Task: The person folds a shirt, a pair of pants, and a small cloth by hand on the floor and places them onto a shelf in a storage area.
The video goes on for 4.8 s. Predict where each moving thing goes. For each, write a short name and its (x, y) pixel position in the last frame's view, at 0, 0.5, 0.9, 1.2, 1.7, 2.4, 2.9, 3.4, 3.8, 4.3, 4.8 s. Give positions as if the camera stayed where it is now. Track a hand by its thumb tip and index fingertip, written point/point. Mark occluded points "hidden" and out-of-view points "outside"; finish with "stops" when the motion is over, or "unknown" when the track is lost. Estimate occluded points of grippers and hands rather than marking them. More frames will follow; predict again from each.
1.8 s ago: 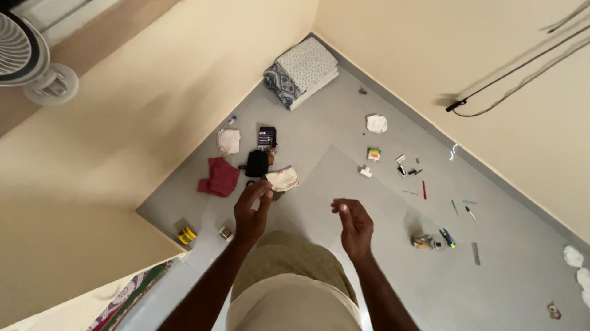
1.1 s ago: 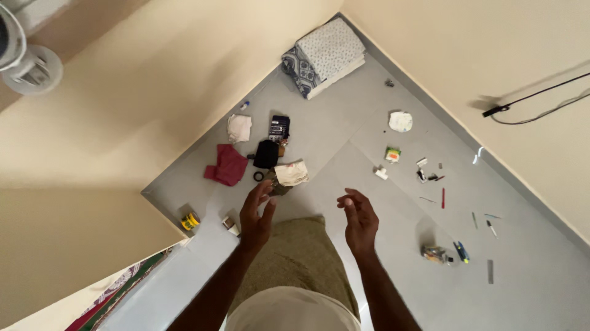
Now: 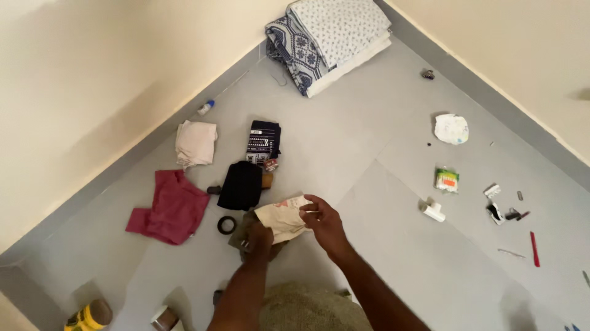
left hand: (273, 226)/(260, 221) (270, 210)/(267, 211) unknown
right hand: (303, 213)/(305, 198) (316, 278)/(340, 202) unknown

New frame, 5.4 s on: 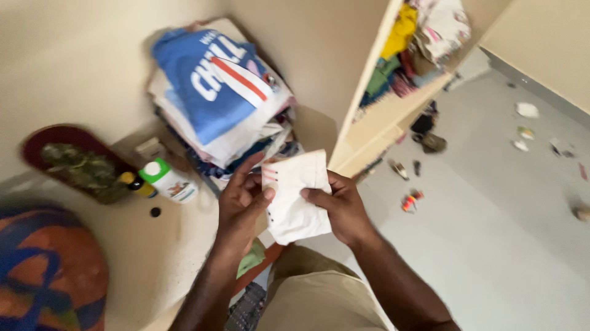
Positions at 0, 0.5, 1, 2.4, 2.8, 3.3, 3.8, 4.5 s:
cream printed shirt: (296, 197) (362, 200) (423, 156) (448, 28) (443, 31) (443, 25) (447, 35) (447, 35)
left hand: (273, 191)/(265, 158) (342, 188)/(337, 175) (417, 140)/(404, 132) (450, 43)/(441, 22) (443, 49)/(434, 27) (444, 47)/(436, 23) (552, 125)/(549, 120) outside
right hand: (307, 191)/(301, 175) (376, 197)/(363, 179) (425, 149)/(412, 144) (452, 42)/(453, 17) (446, 47)/(450, 21) (446, 46)/(453, 18) (483, 130)/(483, 110) (574, 191)/(572, 174)

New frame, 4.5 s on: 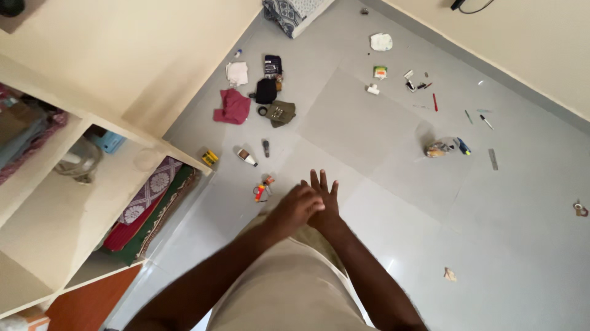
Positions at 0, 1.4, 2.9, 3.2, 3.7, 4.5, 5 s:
olive green pants: (281, 113) (281, 113) (313, 10) (331, 35) (326, 139) outside outside
left hand: (321, 209)/(319, 204) (283, 122)/(278, 124) (288, 84)/(282, 86) (294, 85)/(293, 71) (348, 168)/(334, 157) outside outside
right hand: (300, 206)/(304, 182) (300, 117)/(298, 114) outside outside (358, 118)/(329, 74) outside outside

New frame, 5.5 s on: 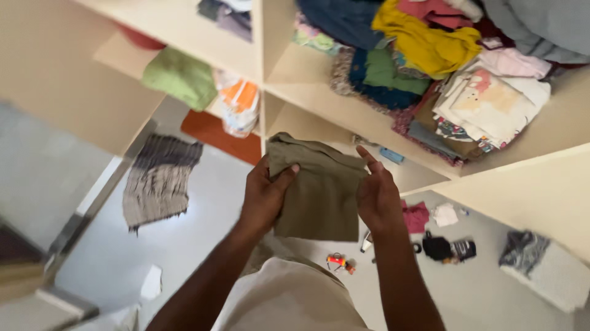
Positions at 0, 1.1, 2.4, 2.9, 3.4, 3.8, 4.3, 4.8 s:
olive green pants: (317, 188) (359, 127) outside outside hidden hidden hidden hidden
left hand: (293, 167)/(295, 158) (387, 97)/(412, 98) outside (519, 5)/outside (354, 177)/(364, 164) (374, 291)/(384, 280) outside outside
right hand: (379, 168)/(360, 150) (377, 148)/(381, 133) outside outside (362, 309)/(386, 312) outside outside outside

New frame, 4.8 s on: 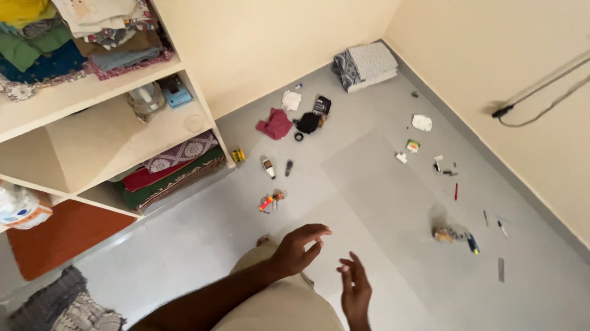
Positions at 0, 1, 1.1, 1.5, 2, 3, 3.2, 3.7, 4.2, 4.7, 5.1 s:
left hand: (320, 244)/(328, 232) (281, 166)/(284, 155) (279, 166)/(282, 155) (285, 163)/(287, 153) (319, 190)/(318, 180) (305, 210)/(308, 203) (312, 207)/(315, 201) (390, 227)/(391, 222) (489, 263)/(487, 255) (522, 228)/(520, 225) (580, 216)/(581, 216)
right hand: (346, 266)/(353, 252) (312, 179)/(312, 170) (310, 175)/(310, 165) (321, 164)/(327, 139) (351, 177)/(347, 159) (386, 200)/(383, 195) (401, 224)/(399, 217) (445, 252)/(444, 245) (506, 300)/(502, 293) (561, 270)/(560, 263) outside

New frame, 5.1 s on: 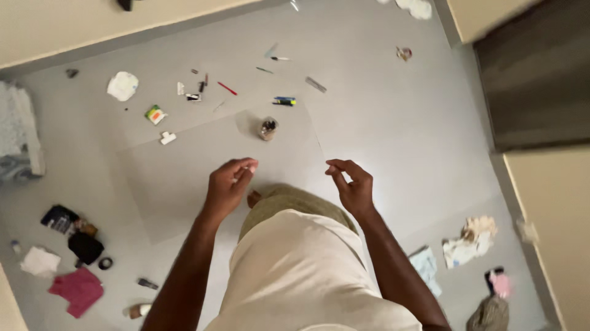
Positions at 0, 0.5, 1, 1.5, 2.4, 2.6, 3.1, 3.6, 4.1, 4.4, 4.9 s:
left hand: (253, 171)/(255, 164) (328, 139)/(329, 136) (441, 114)/(443, 111) (494, 58)/(495, 60) (588, 137)/(580, 143) (587, 163)/(584, 169) outside/(582, 206) (543, 220)/(534, 224) (417, 205)/(413, 204) (387, 208)/(387, 214) (380, 202)/(380, 200)
right hand: (331, 171)/(328, 166) (386, 173)/(386, 168) (480, 133)/(485, 127) (505, 114)/(509, 111) (533, 206)/(534, 207) (538, 211)/(539, 212) (508, 205)/(504, 208) (484, 206)/(480, 208) (391, 199)/(391, 201) (370, 202)/(364, 204) (376, 201)/(376, 200)

